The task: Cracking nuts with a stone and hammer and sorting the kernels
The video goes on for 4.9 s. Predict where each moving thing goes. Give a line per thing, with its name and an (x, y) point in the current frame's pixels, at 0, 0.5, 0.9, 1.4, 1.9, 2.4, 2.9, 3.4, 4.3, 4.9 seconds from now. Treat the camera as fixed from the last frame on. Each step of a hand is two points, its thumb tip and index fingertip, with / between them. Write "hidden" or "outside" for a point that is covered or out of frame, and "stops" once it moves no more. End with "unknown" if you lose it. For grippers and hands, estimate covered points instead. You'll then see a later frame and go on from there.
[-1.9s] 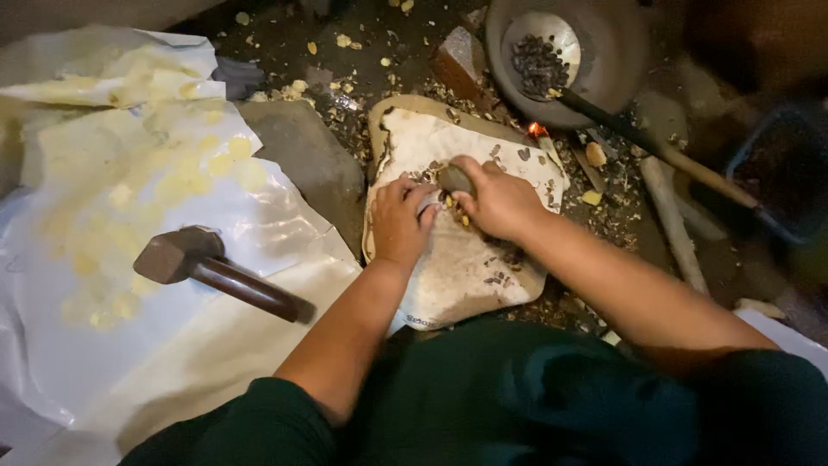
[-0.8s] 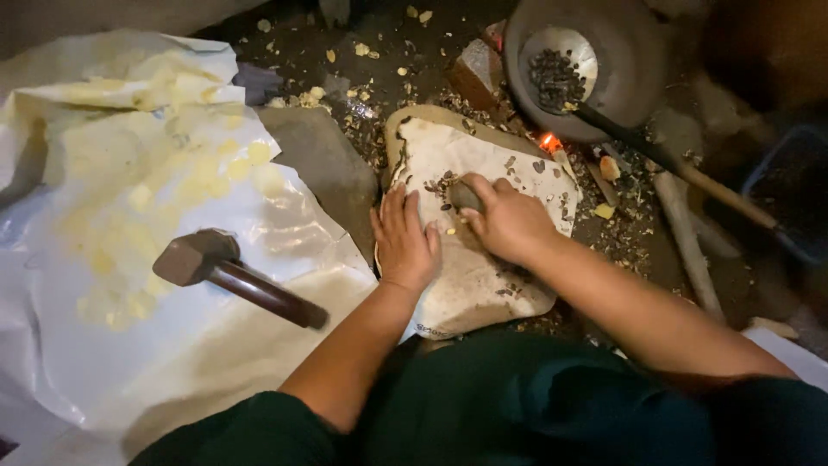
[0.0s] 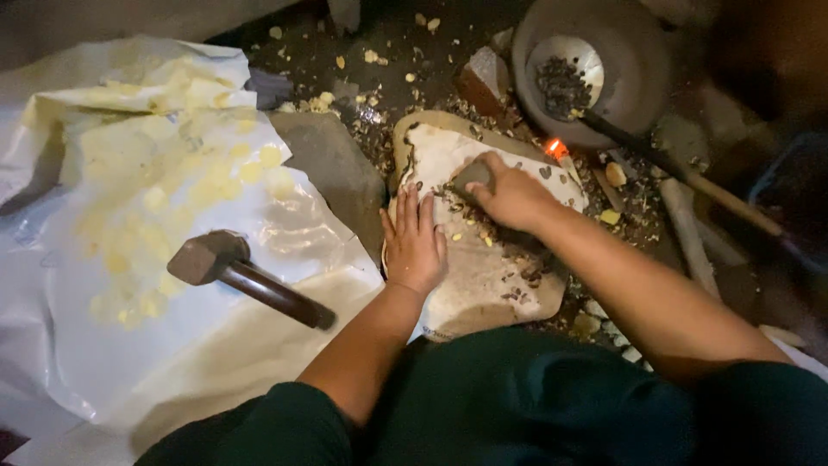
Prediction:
round grey stone: (474, 179) (464, 189) (538, 183) (530, 190) stops
square-headed hammer: (241, 276) (241, 276) (241, 276) (241, 276) (241, 276) (241, 276) (241, 276) (241, 276) (241, 276) (289, 224)
handful of yellow kernels: (471, 238) (471, 238) (471, 238) (471, 238) (471, 238) (469, 218) (468, 201) (459, 214) (7, 230) (20, 274)
left hand: (439, 231)/(430, 193) (443, 227)/(433, 198) (452, 213)/(458, 202) (454, 208)/(455, 198) (440, 207)/(441, 209) (439, 218)/(447, 211) (457, 196)/(464, 195) (457, 184)/(458, 193) (56, 172)/(64, 178) (158, 241)/(141, 231)
right hand: (477, 190)/(481, 165) (468, 206)/(466, 176) (532, 201)/(540, 165) (481, 223)/(482, 220) (500, 212)/(504, 202) (471, 241)/(466, 229) (508, 217)/(499, 204) (488, 233)/(488, 232) (292, 260)/(299, 239) (293, 237)/(322, 224)

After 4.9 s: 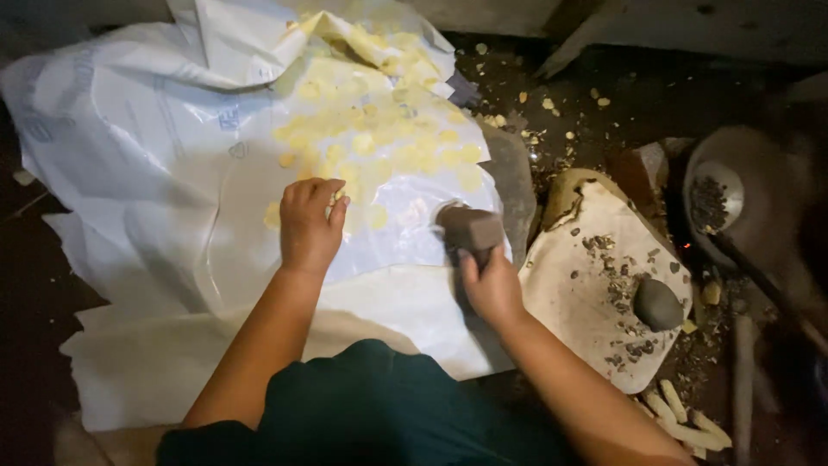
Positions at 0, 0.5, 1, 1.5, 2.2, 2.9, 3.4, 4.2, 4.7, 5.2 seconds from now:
square-headed hammer: (475, 246) (479, 234) (512, 172) (467, 199) (481, 162) (445, 187) (436, 180) (423, 179) (468, 189) (430, 211)
handful of yellow kernels: (333, 198) (344, 199) hidden hidden hidden hidden hidden (290, 229) hidden hidden
left hand: (349, 201)/(345, 186) (358, 205)/(355, 189) (428, 182)/(434, 159) (343, 210)/(331, 196) (408, 201)/(406, 187) (324, 216)/(318, 203) (374, 209)/(375, 183) (320, 221)/(311, 212) (381, 225)/(384, 216) (309, 212)/(308, 204)
right hand: (461, 255)/(485, 255) (461, 244)/(486, 247) (486, 185)/(507, 184) (454, 214)/(486, 197) (460, 183)/(483, 173) (434, 202)/(457, 192) (422, 202)/(445, 192) (411, 198)/(437, 183) (451, 211)/(466, 206) (421, 230)/(444, 216)

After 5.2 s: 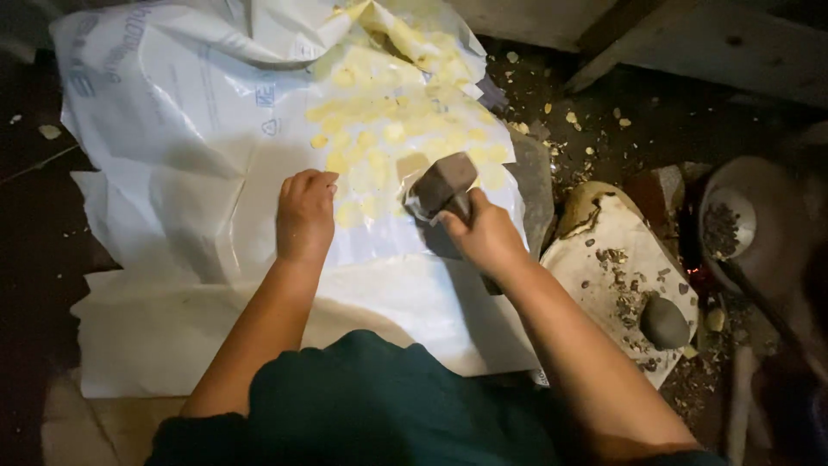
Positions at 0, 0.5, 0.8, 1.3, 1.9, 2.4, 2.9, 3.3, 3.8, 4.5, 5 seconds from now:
round grey stone: (664, 322) (664, 322) (664, 322) (664, 322) (664, 322) (664, 322) (664, 322) (657, 345) (669, 349) stops
square-headed hammer: (453, 203) (451, 213) (451, 228) (439, 213) (450, 212) (458, 226) stops
long-handled metal skimmer ladle: (757, 295) (757, 295) (757, 295) (757, 295) (757, 295) (757, 295) (757, 295) (757, 295) outside outside (790, 356)
left hand: (335, 187)/(336, 179) (389, 230)/(399, 219) (378, 233)/(386, 215) (358, 177)/(360, 139) (353, 162)/(348, 126) (396, 165)/(390, 115) (601, 294)/(608, 290) (615, 305)/(630, 292) (662, 370)/(672, 360) (648, 333)/(658, 319) (645, 329)/(657, 311)
right hand: (442, 221)/(466, 211) (438, 233)/(464, 225) (437, 254)/(453, 263) (426, 231)/(451, 223) (446, 232)/(466, 225) (641, 297)/(631, 280) (630, 328)/(625, 319) (661, 375)/(681, 341) outside (827, 395)/outside (744, 267)/(764, 267)

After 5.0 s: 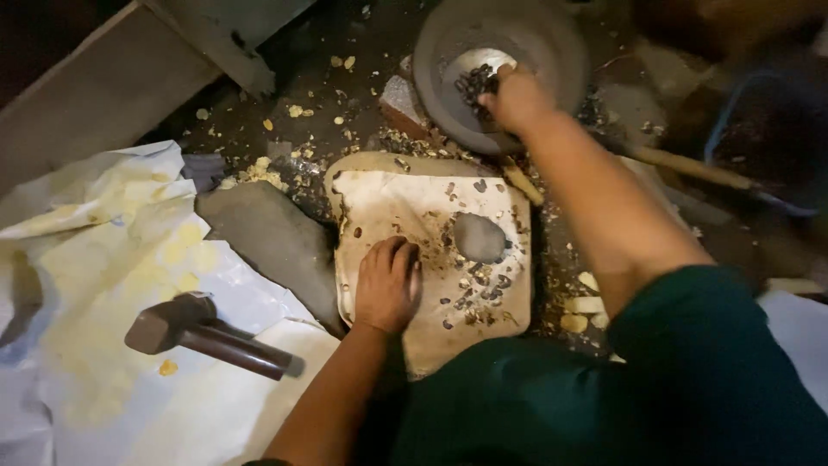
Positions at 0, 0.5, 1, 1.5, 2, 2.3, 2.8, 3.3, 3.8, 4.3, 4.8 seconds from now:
round grey stone: (480, 238) (480, 238) (480, 238) (470, 250) (436, 264) (445, 252) (438, 268) (423, 243) (418, 246) (412, 237) (398, 248)
handful of dark roasted nuts: (484, 85) (468, 85) (425, 220) (414, 278) (403, 264) (405, 265) (410, 265) (406, 263) (402, 262) (381, 271) hidden
left hand: (418, 266)/(410, 243) (416, 263)/(411, 242) (430, 286)/(383, 237) (417, 286)/(414, 277) (399, 276)/(402, 264) (397, 280)/(402, 263) (409, 279)/(397, 263) (389, 283)/(395, 263) (399, 275)/(388, 260) (384, 279)/(383, 265) (390, 273)/(374, 250)
right hand: (487, 99)/(505, 78) (470, 100)/(473, 72) (421, 214)/(412, 219) (464, 282)/(456, 236) (433, 284)/(426, 251) (436, 271)/(447, 246) (434, 291)/(430, 257) (421, 263)/(418, 234) (414, 269)/(414, 234) (411, 256)/(410, 228) (400, 268)/(390, 234)

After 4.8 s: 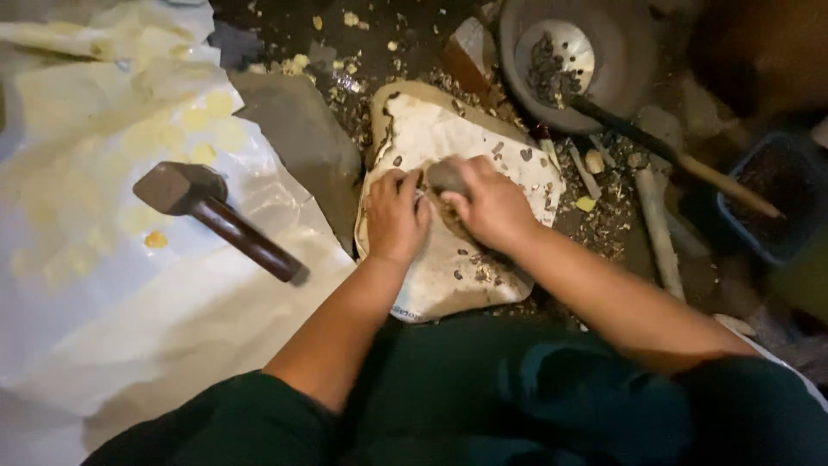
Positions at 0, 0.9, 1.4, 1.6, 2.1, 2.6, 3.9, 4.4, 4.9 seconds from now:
round grey stone: (445, 179) (433, 193) (433, 192) (455, 194) (429, 203) (434, 203) (322, 197) stops
handful of yellow kernels: (455, 212) (455, 212) (455, 212) (455, 212) (455, 212) (455, 212) (455, 212) (425, 224) (371, 208)
left hand: (427, 202)/(421, 175) (419, 214)/(407, 188) (413, 208)/(412, 199) (426, 205)/(426, 198) (439, 238)/(397, 182) (437, 240)/(400, 184) (433, 220)/(435, 222) (420, 192)/(431, 193) (398, 142)/(406, 156)
right hand: (450, 194)/(449, 160) (437, 207)/(430, 177) (439, 206)/(437, 179) (462, 210)/(463, 179) (434, 216)/(429, 186) (438, 218)/(439, 188) (460, 239)/(463, 231) (455, 231)/(453, 222) (459, 204)/(462, 178)

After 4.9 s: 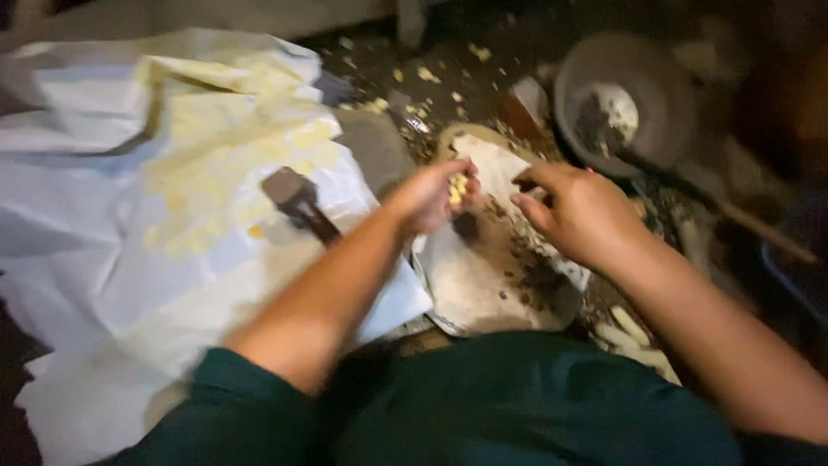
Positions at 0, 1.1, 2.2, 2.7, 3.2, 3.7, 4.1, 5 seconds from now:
square-headed hammer: (307, 208) (281, 204) (146, 171) (232, 230) (224, 235) (203, 243) (186, 231) (363, 195)
handful of yellow kernels: (458, 189) outside hidden outside outside hidden hidden hidden
left hand: (466, 156)/(471, 169) (220, 233)/(214, 229) (231, 252)/(217, 244) (197, 266)/(178, 256) (179, 267)/(172, 264) (172, 281)/(166, 279) (176, 277)/(162, 277) (179, 197)/(192, 196)
right hand: (521, 204)/(524, 185) (279, 224)/(299, 200) (162, 193)/(170, 173) (242, 243)/(255, 218) (232, 253)/(250, 227) (223, 259)/(236, 241) (194, 252)/(216, 227) (361, 215)/(390, 207)

